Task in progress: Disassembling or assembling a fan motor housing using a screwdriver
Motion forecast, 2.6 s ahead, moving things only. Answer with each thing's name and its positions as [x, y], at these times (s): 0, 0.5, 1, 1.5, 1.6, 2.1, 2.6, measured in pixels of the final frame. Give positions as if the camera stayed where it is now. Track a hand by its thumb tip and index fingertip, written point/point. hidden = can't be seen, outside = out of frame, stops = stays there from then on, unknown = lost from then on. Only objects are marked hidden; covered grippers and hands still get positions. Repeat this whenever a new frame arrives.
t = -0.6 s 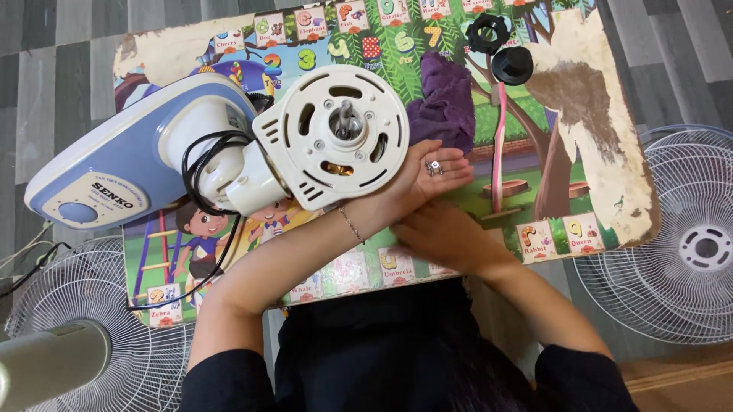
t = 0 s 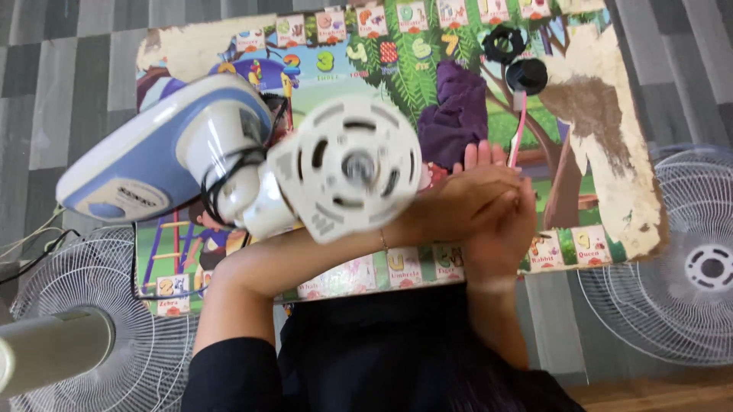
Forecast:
blue and white fan with motor housing: [269, 177] [269, 177] [270, 206] [246, 201] [248, 192] [263, 176] [267, 173]
left hand: [508, 200]/[522, 186] [487, 194]/[513, 168] [395, 240]/[398, 227] [374, 215]/[345, 182] [387, 224]/[344, 149] [367, 218]/[300, 114] [366, 207]/[281, 119]
right hand: [519, 170]/[501, 151] [574, 126]/[559, 126] [518, 17]/[509, 32] [521, 5]/[514, 12] [505, 27]/[492, 14] [383, 222]/[342, 76] [377, 227]/[335, 86]

